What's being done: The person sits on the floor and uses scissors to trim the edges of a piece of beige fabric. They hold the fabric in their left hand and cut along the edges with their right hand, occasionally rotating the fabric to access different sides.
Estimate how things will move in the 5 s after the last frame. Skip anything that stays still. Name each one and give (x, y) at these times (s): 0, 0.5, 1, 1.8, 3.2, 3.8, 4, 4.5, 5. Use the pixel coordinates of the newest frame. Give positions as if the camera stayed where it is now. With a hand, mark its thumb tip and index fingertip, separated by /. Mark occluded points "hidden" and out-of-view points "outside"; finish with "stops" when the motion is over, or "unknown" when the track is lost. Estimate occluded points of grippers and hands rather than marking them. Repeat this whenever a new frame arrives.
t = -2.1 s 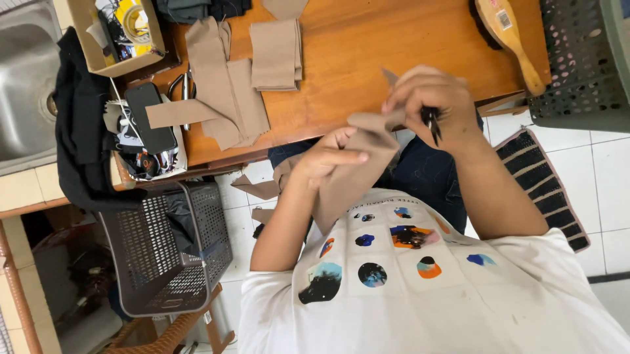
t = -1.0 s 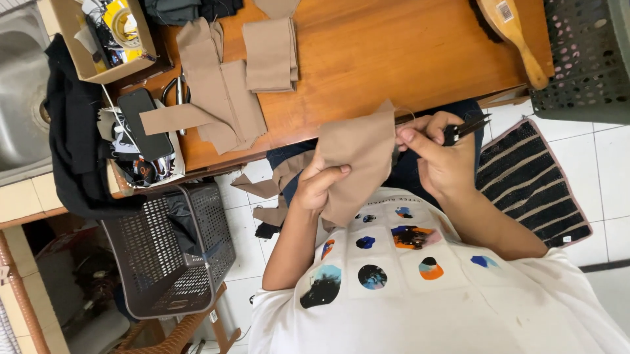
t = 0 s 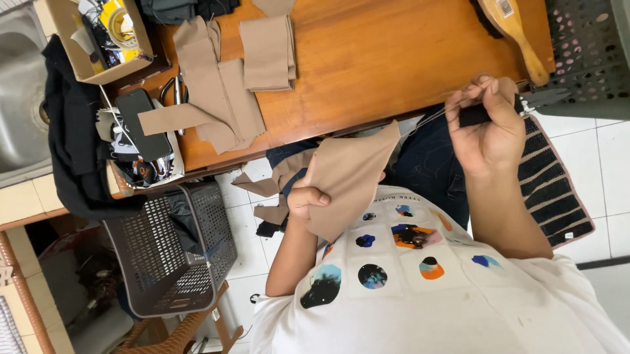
beige fabric piece: (351, 177) (355, 177) (325, 177) (342, 178) (351, 138) (371, 150) (361, 149) (349, 147) (351, 151)
black thread snips: (494, 111) (525, 103) (592, 111) (458, 130) (444, 118) (441, 92) (439, 125) (439, 134) (432, 131)
left hand: (326, 201)/(351, 143) (328, 203)/(333, 155) (321, 212)/(336, 155) (326, 212)/(358, 150) (330, 147)/(340, 156) (360, 165)/(372, 146) (344, 153)/(359, 135) (333, 146)/(348, 129) (334, 148)/(348, 131)
right hand: (483, 88)/(500, 105) (539, 73)/(537, 89) (560, 78)/(551, 98) (408, 107)/(438, 140) (381, 131)/(417, 142) (399, 101)/(431, 116) (406, 122)/(419, 146) (384, 150)/(424, 153) (381, 147)/(420, 149)

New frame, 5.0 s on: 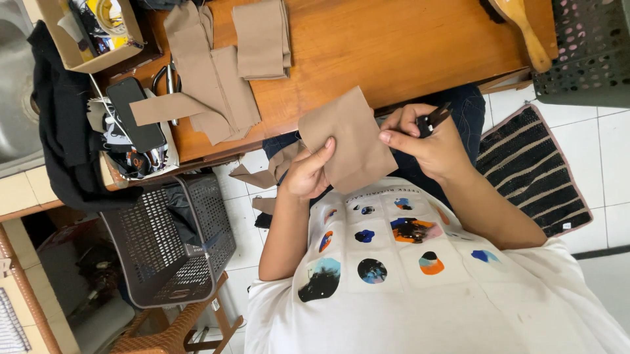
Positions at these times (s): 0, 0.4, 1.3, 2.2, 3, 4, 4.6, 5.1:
beige fabric piece: (348, 141) (345, 139) (339, 138) (339, 134) (330, 138) stops
black thread snips: (432, 120) (438, 113) (435, 125) (439, 125) (400, 159) (395, 161) stops
left hand: (331, 138)/(345, 121) (325, 139)/(341, 121) (318, 130)/(339, 113) (354, 172)/(334, 120) (364, 166)/(349, 132) (365, 158)/(355, 131) stops
right hand: (379, 137)/(419, 139) (385, 128)/(420, 136) (381, 136)/(420, 142) (384, 129)/(419, 143) (401, 145)/(392, 173) (394, 142)/(397, 177) stops

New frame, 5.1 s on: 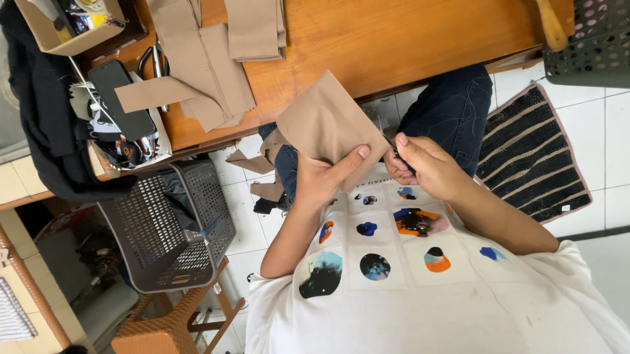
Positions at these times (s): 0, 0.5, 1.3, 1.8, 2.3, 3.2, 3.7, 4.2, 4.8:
beige fabric piece: (332, 126) (330, 127) (342, 146) (369, 179) (357, 198) (328, 197) (341, 182) (342, 190) (349, 199)
black thread snips: (399, 152) (398, 153) (413, 154) (436, 151) (425, 211) (412, 227) (437, 214) (447, 196) (420, 203)
left hand: (366, 151)/(355, 122) (366, 148)/(356, 122) (306, 152)/(326, 130) (365, 185)/(376, 163) (358, 213)/(385, 174) (310, 207)/(320, 180) (333, 203)/(339, 179) (338, 209)/(345, 184) (343, 207)/(352, 183)
right hand: (398, 133)/(401, 170) (398, 133)/(402, 170) (377, 165)/(381, 165) (422, 149)/(403, 147) (393, 221)/(393, 206) (389, 231)/(391, 232) (402, 213)/(403, 194) (424, 194)/(407, 190) (385, 207)/(390, 200)

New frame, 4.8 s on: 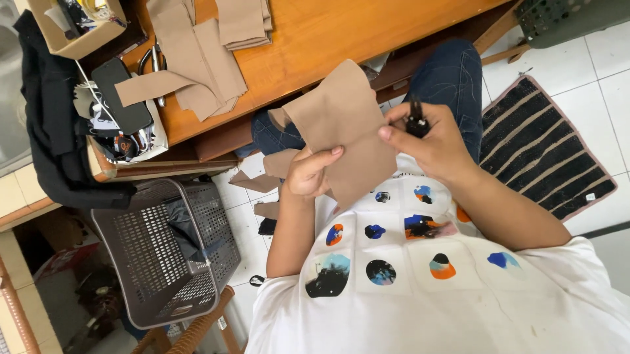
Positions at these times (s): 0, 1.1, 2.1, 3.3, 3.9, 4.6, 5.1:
beige fabric piece: (343, 134) (353, 140) (348, 136) (355, 137) (351, 136) (358, 135) (358, 127)
black thread snips: (416, 118) (417, 111) (421, 116) (424, 110) (430, 102) (432, 119) (432, 104)
left hand: (338, 150)/(344, 119) (343, 128)/(353, 117) (334, 127)/(345, 114) (342, 130)/(355, 119) (337, 128)/(346, 116) (335, 145)/(350, 134) (349, 135)/(360, 125)
right hand: (380, 131)/(384, 123) (385, 118)/(387, 113) (388, 128)/(385, 116) (389, 119)/(390, 106) (423, 94)/(396, 123) (392, 126)/(400, 121) (395, 107)/(396, 112)

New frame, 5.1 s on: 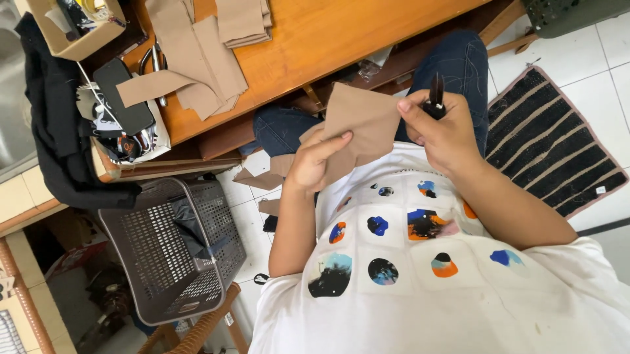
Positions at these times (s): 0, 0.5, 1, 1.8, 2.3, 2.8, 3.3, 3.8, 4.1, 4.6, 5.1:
beige fabric piece: (359, 125) (352, 121) (354, 123) (357, 129) (359, 131) (368, 143) (370, 164) (363, 150) (359, 145) (350, 145) (341, 141)
black thread snips: (435, 99) (435, 105) (435, 108) (459, 88) (449, 106) (455, 105) (437, 146) (437, 132) (434, 138) (441, 130) (403, 157)
left hand: (350, 132)/(361, 122) (336, 127)/(347, 119) (341, 130)/(353, 120) (343, 135)/(351, 115) (340, 137)/(351, 116) (332, 180)/(351, 168) (354, 141)/(367, 133) (351, 136)/(357, 120) (388, 140)/(372, 127) (383, 136)/(360, 128) (381, 139)/(355, 126)
right hand: (398, 103)/(399, 108) (397, 115)/(397, 113) (395, 118)/(397, 111) (427, 89)/(425, 82) (407, 103)/(411, 97) (416, 105)/(418, 103) (396, 146)/(399, 151) (398, 129)/(398, 127) (394, 131)/(396, 130) (452, 113)/(413, 124) (404, 141)/(399, 172)

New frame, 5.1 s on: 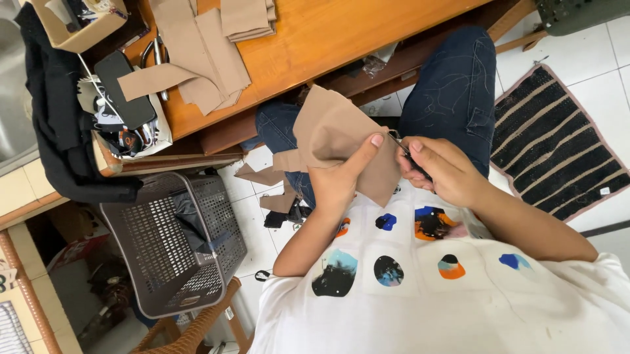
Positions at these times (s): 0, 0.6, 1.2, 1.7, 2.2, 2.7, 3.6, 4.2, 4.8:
beige fabric piece: (346, 141) (347, 141) (351, 144) (353, 145) (355, 145) (358, 143) (369, 133) (365, 134) (347, 133)
black thread snips: (409, 157) (409, 157) (411, 158) (410, 159) (409, 158) (438, 134) (432, 134) (465, 110) (426, 131)
left hand: (387, 139)/(361, 125) (388, 139)/(363, 123) (392, 141)/(365, 125) (394, 143)/(371, 128) (394, 141)/(371, 128) (372, 122)/(368, 115) (376, 146)/(384, 116) (368, 148)/(384, 101) (340, 142)/(375, 105)
right hand: (411, 141)/(405, 173) (409, 138)/(404, 171) (409, 137)/(406, 171) (408, 137)/(407, 173) (408, 136)/(409, 171) (446, 115)/(417, 141) (397, 142)/(403, 136) (431, 106)/(427, 108) (388, 143)/(390, 130)

